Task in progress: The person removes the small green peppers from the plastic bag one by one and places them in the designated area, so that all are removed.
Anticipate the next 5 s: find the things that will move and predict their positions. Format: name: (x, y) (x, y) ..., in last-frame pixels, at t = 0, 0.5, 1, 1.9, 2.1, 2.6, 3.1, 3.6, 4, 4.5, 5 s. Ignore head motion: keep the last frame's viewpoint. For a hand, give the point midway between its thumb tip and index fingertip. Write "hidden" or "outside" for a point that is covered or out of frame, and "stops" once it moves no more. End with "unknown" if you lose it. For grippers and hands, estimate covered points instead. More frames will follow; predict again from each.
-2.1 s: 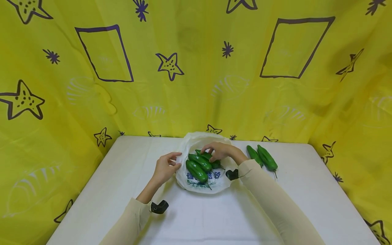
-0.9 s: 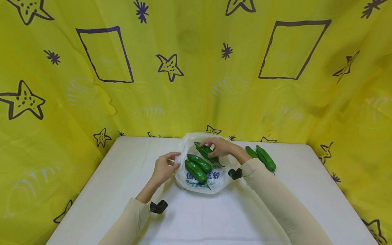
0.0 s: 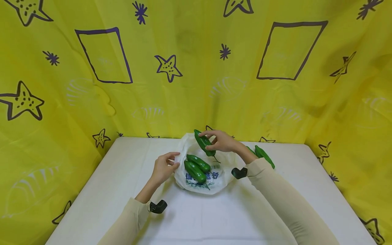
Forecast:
small green pepper: (205, 143) (207, 139) (214, 140) (244, 141) (252, 143) (270, 147) (278, 151) (279, 155) (278, 157) stops
right hand: (206, 143) (208, 139) (216, 139) (246, 141) (255, 142) (272, 146) (280, 150) (282, 153) (282, 155) stops

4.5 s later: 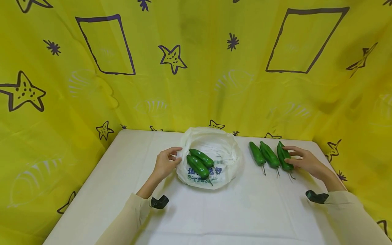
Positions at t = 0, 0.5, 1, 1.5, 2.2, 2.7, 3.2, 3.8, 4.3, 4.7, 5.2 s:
right hand: (287, 154) (287, 155) (286, 156) (286, 156) (286, 157) (286, 158) (287, 155) (282, 149) (275, 145) (267, 139) (254, 131)

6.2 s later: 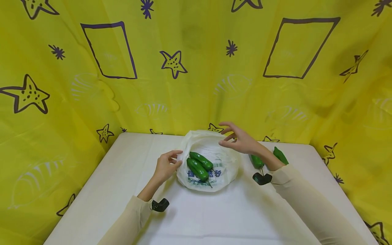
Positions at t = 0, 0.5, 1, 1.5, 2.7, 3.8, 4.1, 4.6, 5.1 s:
small green pepper: (202, 160) (202, 160) (202, 160) (202, 160) (202, 160) (202, 157) (204, 156) (207, 151) (211, 147)
right hand: (222, 134) (212, 142) (206, 150) (203, 155) (201, 161) (202, 158) (204, 157) (207, 152) (211, 148)

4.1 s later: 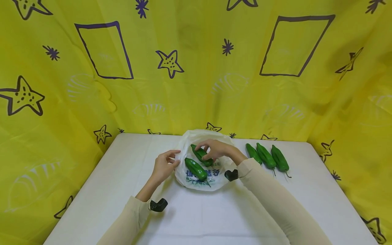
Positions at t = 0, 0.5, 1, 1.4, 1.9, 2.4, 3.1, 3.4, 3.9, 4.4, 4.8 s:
small green pepper: (202, 155) (205, 151) (209, 147) (213, 145) (224, 148) (240, 155) (255, 169) (258, 175) (261, 182) (263, 185) (262, 186)
right hand: (202, 156) (205, 152) (209, 147) (214, 146) (225, 148) (241, 156) (257, 169) (260, 174) (263, 180) (265, 183) (263, 184)

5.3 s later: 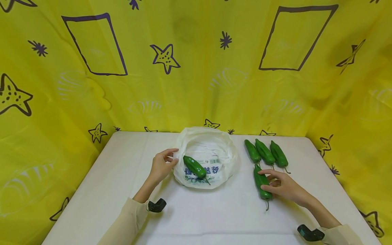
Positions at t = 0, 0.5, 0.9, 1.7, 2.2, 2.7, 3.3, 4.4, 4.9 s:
right hand: (263, 181) (264, 181) (265, 181) (266, 172) (259, 165) (251, 160) (233, 156) (203, 153) (197, 156)

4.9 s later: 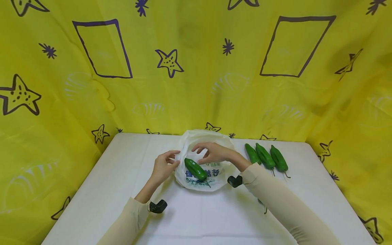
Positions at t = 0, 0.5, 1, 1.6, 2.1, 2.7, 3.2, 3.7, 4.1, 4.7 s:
small green pepper: (196, 169) (196, 169) (196, 169) (196, 169) (196, 170) (198, 167) (201, 161) (205, 153) (209, 147) (212, 145)
right hand: (198, 158) (195, 164) (194, 168) (194, 168) (194, 169) (197, 166) (201, 160) (205, 152) (209, 146) (212, 144)

